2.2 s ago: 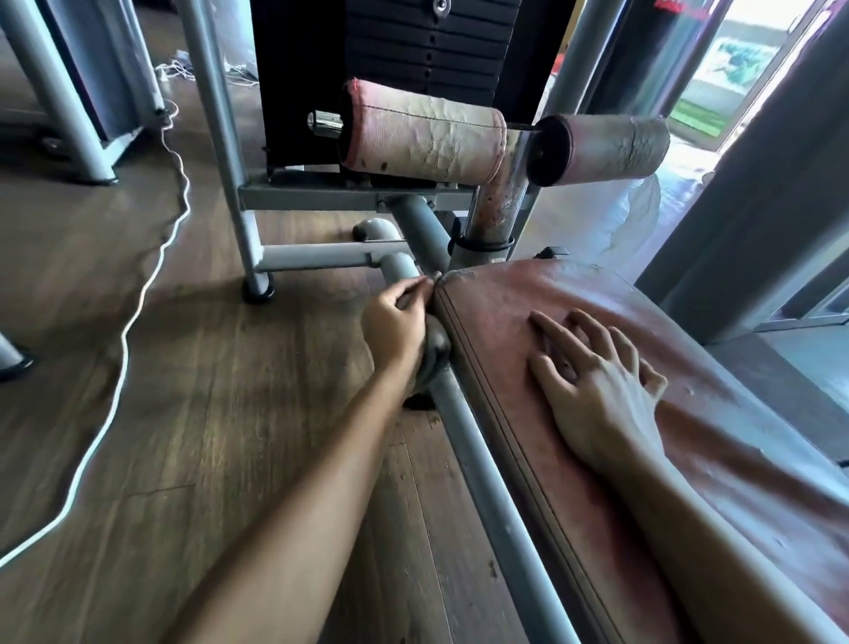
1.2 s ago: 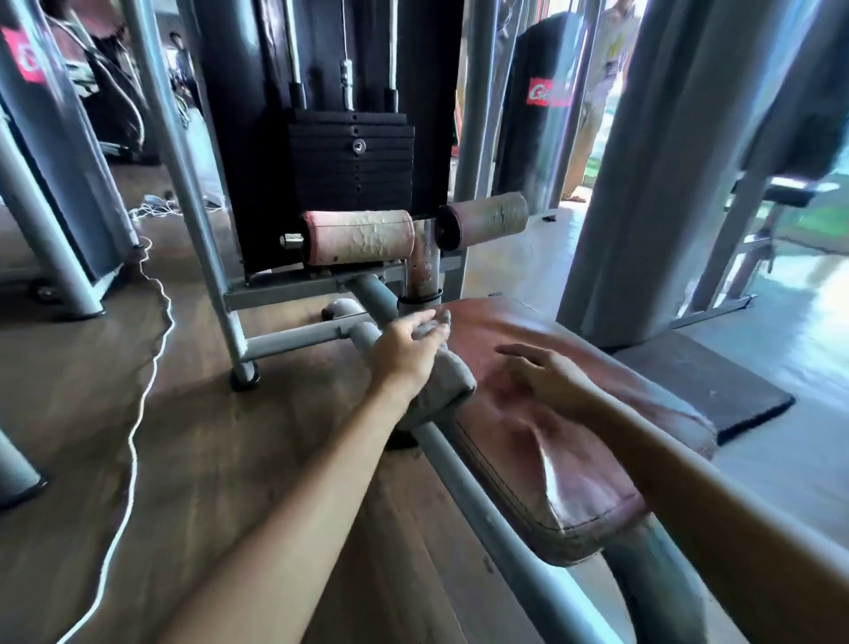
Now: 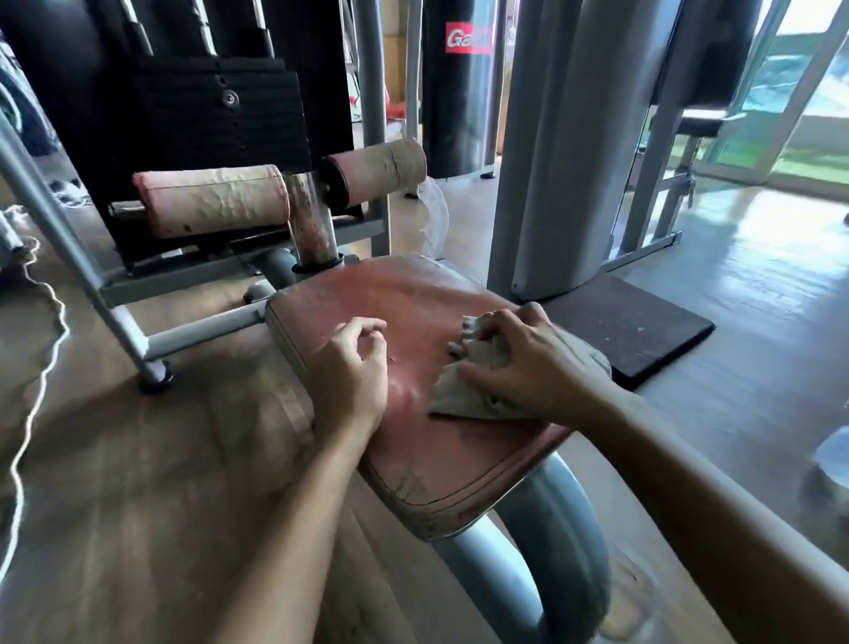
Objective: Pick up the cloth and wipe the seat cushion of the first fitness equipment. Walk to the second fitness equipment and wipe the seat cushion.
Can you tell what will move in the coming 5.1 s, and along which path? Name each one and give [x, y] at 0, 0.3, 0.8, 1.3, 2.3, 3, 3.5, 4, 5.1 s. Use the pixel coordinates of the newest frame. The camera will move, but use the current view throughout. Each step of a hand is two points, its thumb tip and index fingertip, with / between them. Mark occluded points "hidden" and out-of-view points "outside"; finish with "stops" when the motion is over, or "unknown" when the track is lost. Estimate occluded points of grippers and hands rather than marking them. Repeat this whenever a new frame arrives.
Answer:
grey cloth: [494, 376] [469, 363] [521, 119] hidden hidden hidden hidden hidden hidden
left hand: [373, 334]/[387, 326] [389, 358]/[399, 342] outside unknown
right hand: [454, 369]/[471, 325] [433, 379]/[449, 338] [345, 91]/[430, 133] unknown

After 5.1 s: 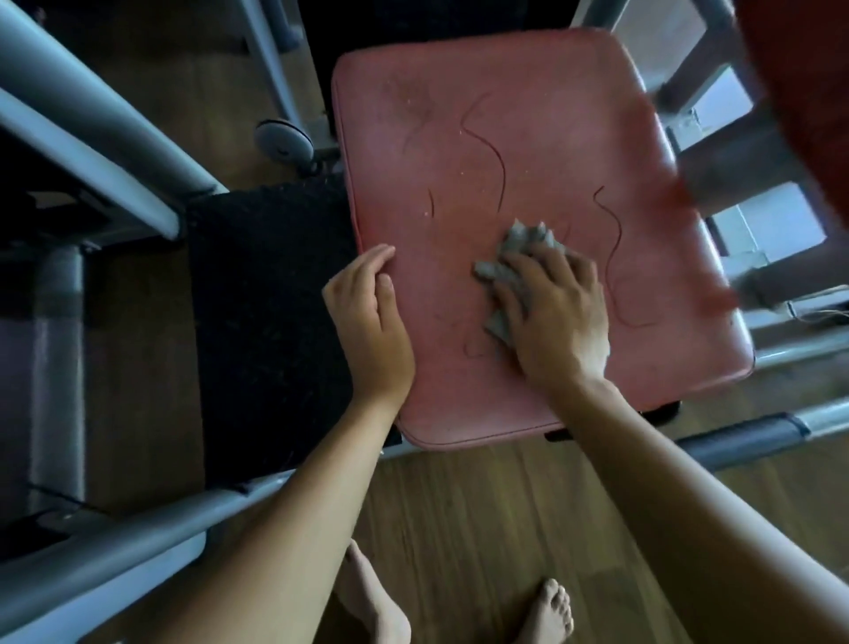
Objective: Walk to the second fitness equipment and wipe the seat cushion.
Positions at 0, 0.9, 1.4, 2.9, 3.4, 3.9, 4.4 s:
grey cloth: [520, 272] [487, 329] [646, 319] [658, 265] [505, 209] [452, 205] [493, 142]
left hand: [378, 279]/[388, 250] [387, 285]/[391, 255] [527, 289]/[517, 272] [516, 279]/[516, 273] [395, 272]/[389, 246] stops
right hand: [501, 287]/[511, 258] [465, 342]/[470, 313] [640, 346]/[624, 299] [633, 270]/[629, 239] [483, 216]/[473, 194] [437, 218]/[413, 209] [467, 144]/[450, 119]

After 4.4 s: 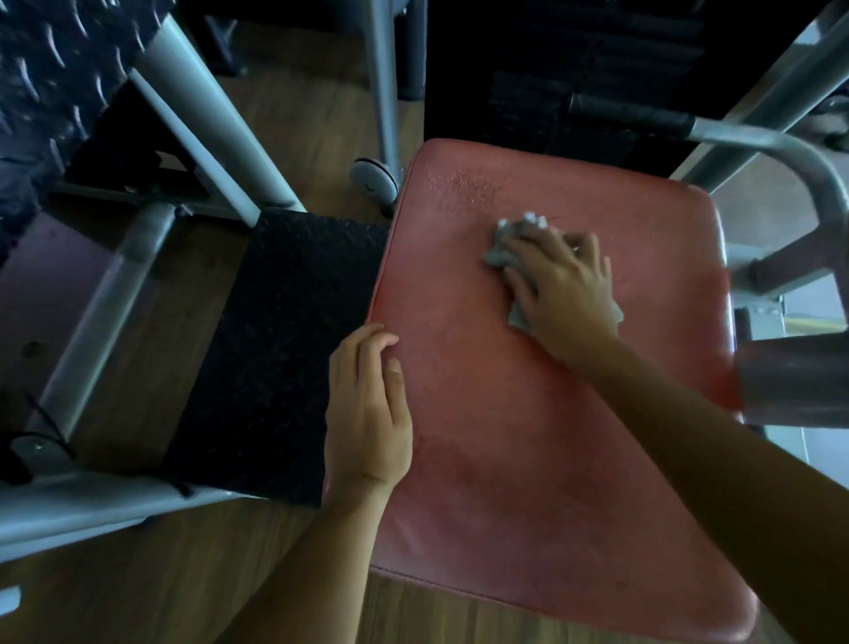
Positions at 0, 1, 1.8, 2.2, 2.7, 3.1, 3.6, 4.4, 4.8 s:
grey cloth: [537, 268] [567, 295] [485, 156] [488, 156] [675, 235] [754, 521] [754, 533] [730, 382] [724, 346]
left hand: [386, 360]/[392, 338] [411, 293]/[411, 281] [409, 243]/[418, 228] [412, 247]/[420, 230] [428, 240]/[428, 231] [526, 295]/[519, 270] [554, 292]/[539, 269] [550, 295]/[534, 268] [549, 296]/[532, 267]
right hand: [509, 262]/[503, 233] [539, 284]/[548, 257] [456, 148]/[451, 133] [455, 144]/[449, 132] [639, 240]/[645, 212] [730, 507]/[758, 468] [733, 502]/[745, 475] [713, 365]/[744, 339] [710, 330]/[748, 309]

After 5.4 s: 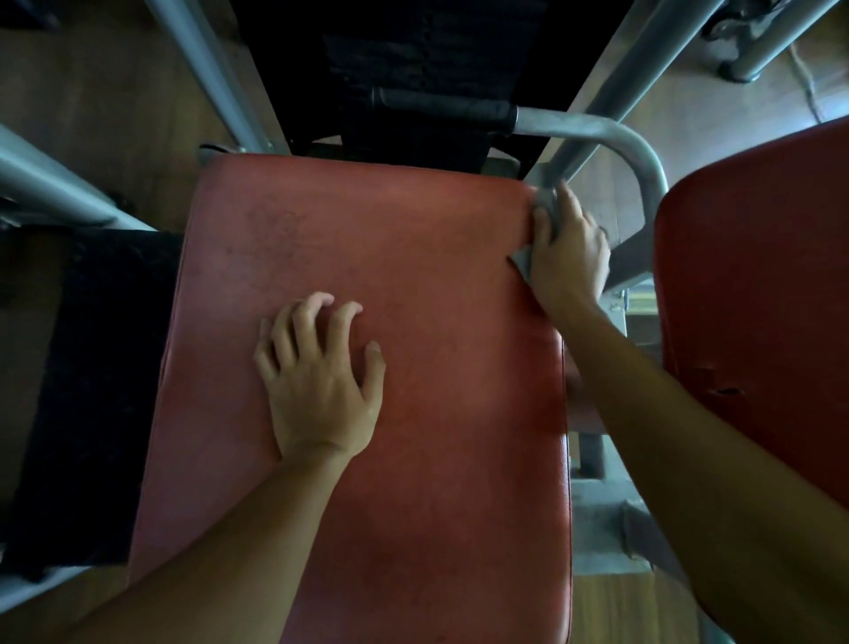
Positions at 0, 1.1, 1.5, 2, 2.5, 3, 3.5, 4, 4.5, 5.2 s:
grey cloth: [541, 232] [453, 196] [437, 230] [390, 249] [404, 191] [389, 189] [353, 185] [261, 175] [234, 189] [177, 444]
left hand: [367, 347]/[347, 314] [365, 345]/[350, 313] [367, 347]/[350, 316] [339, 329]/[322, 297] [437, 193]/[444, 157] [408, 198]/[436, 162] [377, 186]/[396, 155] [313, 157]/[315, 151] [270, 183]/[265, 152] [254, 450]/[268, 414]
right hand: [545, 207]/[563, 177] [417, 186]/[414, 158] [425, 248]/[419, 199] [475, 236]/[478, 190] [487, 249]/[498, 220] [475, 249]/[492, 221] [470, 252]/[491, 220] [459, 263]/[481, 221] [460, 264]/[480, 222] [350, 469]/[360, 401]

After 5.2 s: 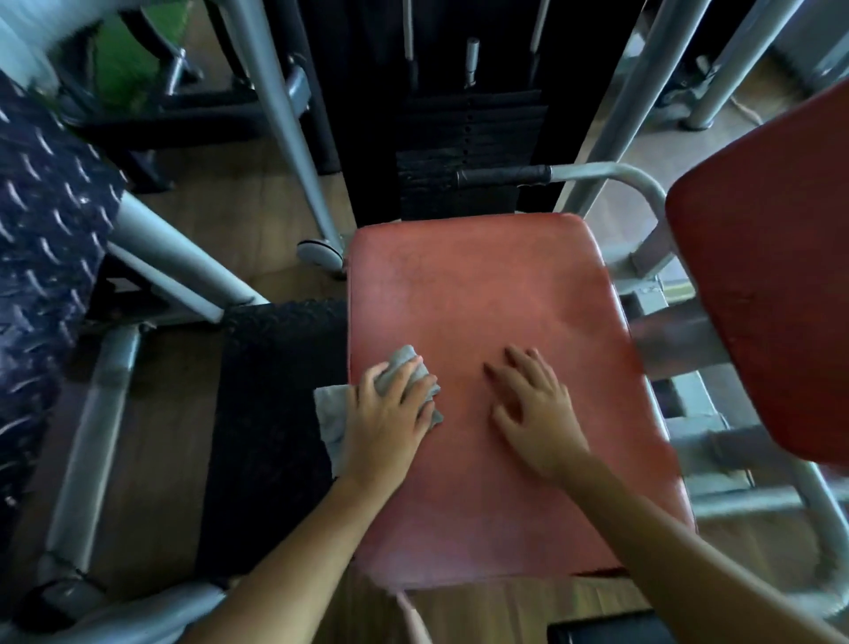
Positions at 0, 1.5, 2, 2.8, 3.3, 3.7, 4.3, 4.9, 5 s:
grey cloth: [375, 405] [337, 320] [343, 277] [323, 316] [336, 340] [339, 338] [336, 374] [342, 412] [343, 398]
left hand: [429, 401]/[429, 381] [343, 309]/[341, 291] [340, 266]/[342, 256] [326, 292]/[325, 279] [340, 324]/[339, 315] [342, 326]/[342, 317] [339, 355]/[342, 345] [340, 387]/[341, 375] [342, 377]/[343, 367]
right hand: [497, 407]/[489, 366] [377, 273]/[375, 242] [380, 274]/[375, 244] [380, 276]/[375, 243] [378, 272]/[376, 243] [379, 274]/[376, 244] [375, 273]/[375, 244] [386, 400]/[388, 358] [388, 400]/[389, 358]

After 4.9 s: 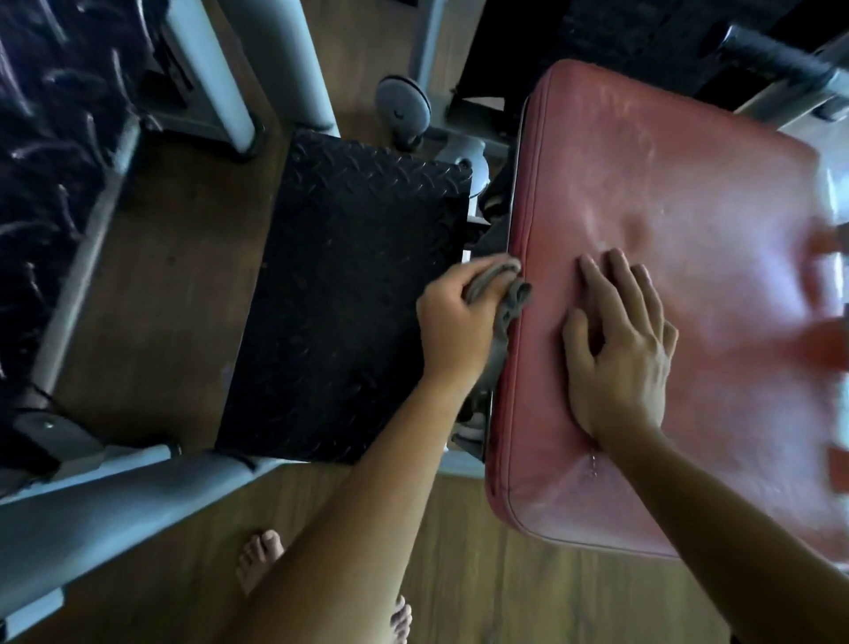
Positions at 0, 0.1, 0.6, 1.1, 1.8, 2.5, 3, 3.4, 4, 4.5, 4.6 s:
grey cloth: [496, 308] [498, 291] [486, 372] [473, 408] [478, 454] [478, 534] [488, 540] [476, 492] [546, 454] [653, 476] [665, 499]
left hand: [506, 274]/[507, 259] [510, 262]/[509, 249] [499, 341]/[505, 325] [482, 387]/[492, 369] [485, 412]/[492, 393] [478, 508]/[477, 474] [485, 517]/[477, 477] [479, 460]/[478, 430] [657, 486]/[651, 473] [683, 486]/[677, 415] [699, 482]/[697, 410]
right hand: [578, 311]/[591, 255] [578, 311]/[590, 256] [579, 312]/[594, 255] [579, 311]/[591, 256] [580, 308]/[591, 256] [585, 315]/[594, 262] [586, 312]/[592, 262] [581, 312]/[592, 264] [737, 421]/[699, 432] [792, 487]/[751, 446] [792, 495]/[762, 442]

